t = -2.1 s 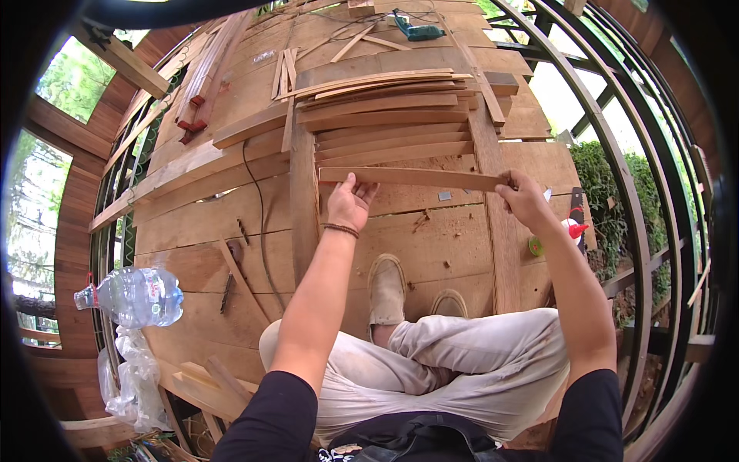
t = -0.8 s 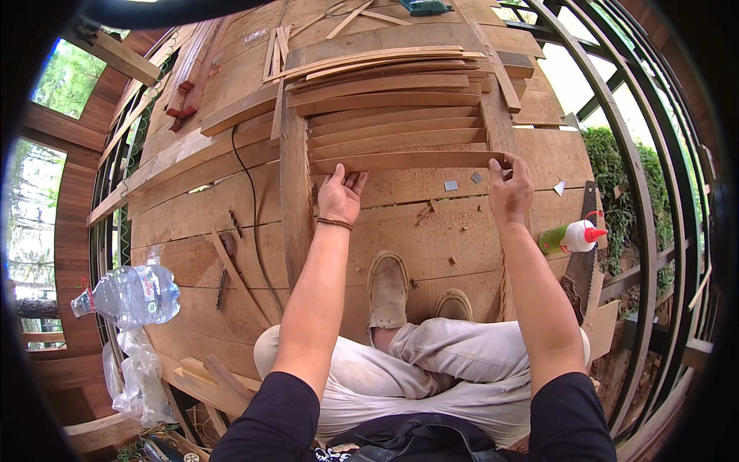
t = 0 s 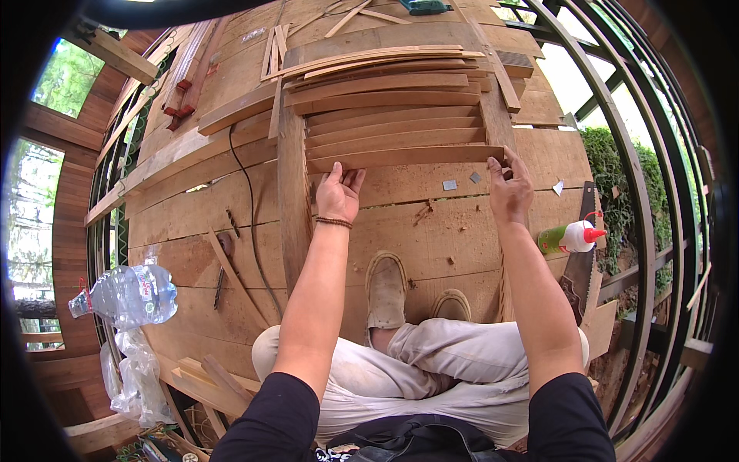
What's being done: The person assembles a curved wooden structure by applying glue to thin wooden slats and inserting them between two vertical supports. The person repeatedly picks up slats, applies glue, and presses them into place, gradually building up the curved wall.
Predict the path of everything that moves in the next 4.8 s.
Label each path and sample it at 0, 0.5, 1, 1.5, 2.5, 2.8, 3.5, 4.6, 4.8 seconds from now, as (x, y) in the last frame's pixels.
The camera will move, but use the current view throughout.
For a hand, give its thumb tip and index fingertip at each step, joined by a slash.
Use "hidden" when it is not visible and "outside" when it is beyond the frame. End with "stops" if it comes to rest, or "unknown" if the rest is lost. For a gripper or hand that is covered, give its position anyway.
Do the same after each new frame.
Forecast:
thin wooden slat: (405, 155) (405, 154) (404, 152) (403, 153) (435, 154) (435, 154) (435, 154) (384, 159) (389, 154)
thick wooden block: (592, 297) (592, 297) (592, 297) (592, 297) (587, 325) (586, 332) (617, 361) (537, 268) (540, 268)
left hand: (336, 161)/(339, 158) (337, 161)/(339, 158) (337, 160)/(339, 157) (337, 161)/(338, 156) (298, 153)/(302, 156) (294, 169)/(297, 171) (346, 186)/(342, 175) (437, 157)/(440, 137) (433, 153)/(438, 134)
right hand: (490, 159)/(504, 148) (490, 159)/(504, 147) (490, 156)/(503, 146) (490, 157)/(501, 147) (570, 258)/(577, 266) (563, 343)/(578, 339) (591, 375)/(611, 357) (523, 285)/(562, 241) (522, 286)/(562, 243)

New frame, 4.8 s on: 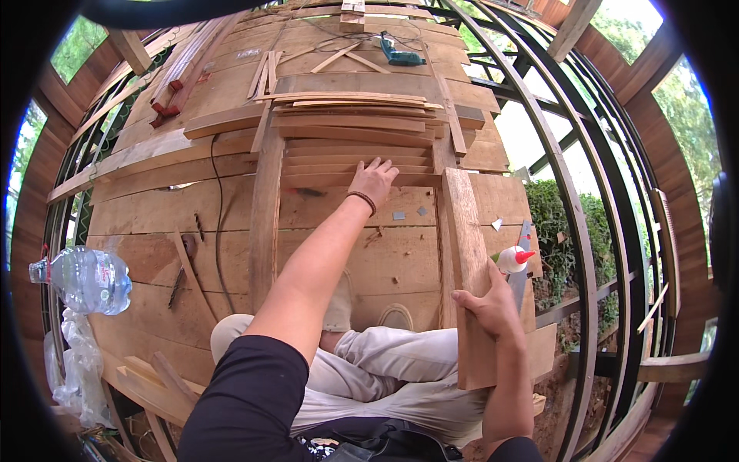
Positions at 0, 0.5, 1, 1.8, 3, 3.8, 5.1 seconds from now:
thick wooden block: (472, 275) (473, 275) (474, 276) (527, 273) (528, 372) stops
hand saw: (520, 275) (520, 275) (520, 275) hidden (505, 290) (476, 260) (445, 281)
left hand: (387, 186)/(393, 170) (386, 186)/(393, 169) (386, 187)/(393, 169) (378, 186)/(388, 168) (389, 184)/(395, 165) (426, 173)/(417, 177) (426, 171)/(414, 175)
right hand: (457, 294)/(495, 262) (461, 297)/(493, 263) (460, 298)/(493, 263) (509, 311)/(543, 273) (490, 343)/(493, 334) (491, 343)/(494, 350) (457, 348)/(467, 357)

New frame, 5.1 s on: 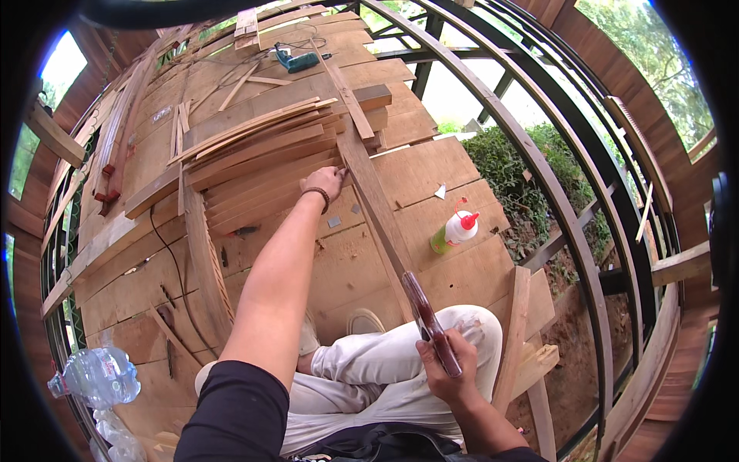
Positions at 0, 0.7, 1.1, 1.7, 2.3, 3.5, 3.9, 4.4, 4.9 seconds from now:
hand saw: (398, 271) (393, 276) (398, 269) (393, 272) (384, 265) (380, 244) (388, 263) (381, 252) (390, 267)
right hand: (417, 344)/(431, 350) (409, 347)/(421, 354) (414, 341)/(424, 349) (412, 342)/(421, 349) (405, 337)/(414, 342) (404, 331)/(412, 336) (407, 341)/(415, 346) (405, 335)/(415, 342) (408, 345)/(418, 351)

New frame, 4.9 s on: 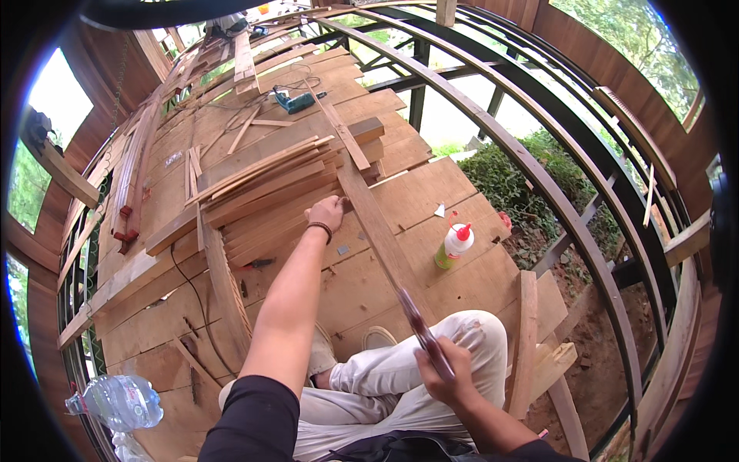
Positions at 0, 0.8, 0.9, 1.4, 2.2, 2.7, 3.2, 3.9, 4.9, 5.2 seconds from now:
hand saw: (395, 283) (517, 257) (497, 252) (482, 271) (431, 274) stops
left hand: (339, 196)/(335, 202) (343, 215)/(334, 196) (348, 220)/(339, 197) (335, 227)/(332, 210) (319, 214)/(308, 197) (335, 231)/(320, 194) (328, 230)/(325, 194) stops
right hand: (414, 348)/(423, 353) (517, 309)/(519, 311) (507, 308)/(509, 307) (474, 331)/(480, 326) (496, 289)/(500, 289) (348, 211)/(381, 204) (352, 213)/(387, 200) (353, 212)/(390, 198) (380, 199)/(392, 195) (452, 250)/(447, 242)

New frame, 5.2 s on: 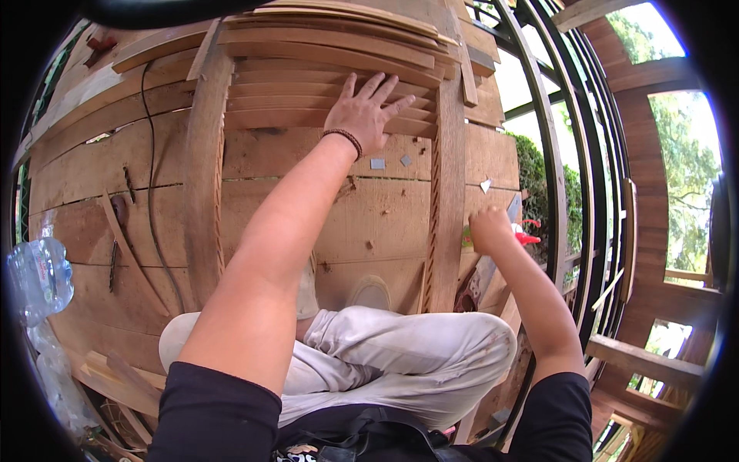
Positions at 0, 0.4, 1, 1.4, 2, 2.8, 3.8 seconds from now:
green and white glue bottle with red nozzle: (497, 236) (518, 205) (610, 170) (541, 136) (490, 120) (445, 84) (419, 78)
left hand: (387, 131)/(413, 96) (386, 134)/(418, 110) (388, 139)/(410, 116) (391, 138)/(411, 120) (393, 137)/(414, 120) (396, 135)/(419, 117) unknown
right hand: (481, 235)/(480, 223) (520, 228)/(532, 211) (565, 167)/(577, 147) (494, 143)/(512, 121) (477, 135)/(492, 112) (451, 110)/(472, 79) (436, 106)/(452, 68)

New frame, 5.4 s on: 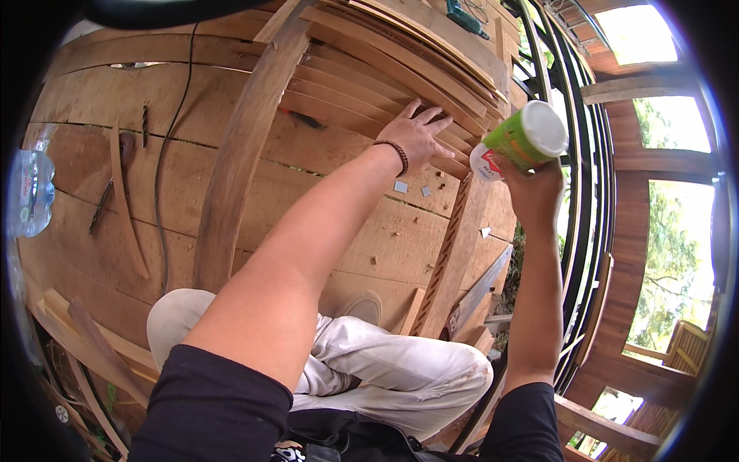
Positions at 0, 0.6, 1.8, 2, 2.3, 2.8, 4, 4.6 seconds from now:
green and white glue bottle with red nozzle: (518, 142) (496, 264) (491, 267) stops
left hand: (426, 166)/(450, 156) (421, 168)/(444, 155) (307, 120)/(323, 96) (302, 119)/(318, 96) (299, 122)/(316, 98) (301, 119)/(318, 98) (307, 121)/(321, 100) (306, 124)/(321, 101)
right hand: (497, 156)/(521, 135) (489, 273)/(500, 252) (414, 177)/(419, 156) (411, 157)/(422, 136) (402, 156)/(411, 138) (402, 156)/(411, 139) (397, 154)/(418, 144) (397, 160)/(417, 150)

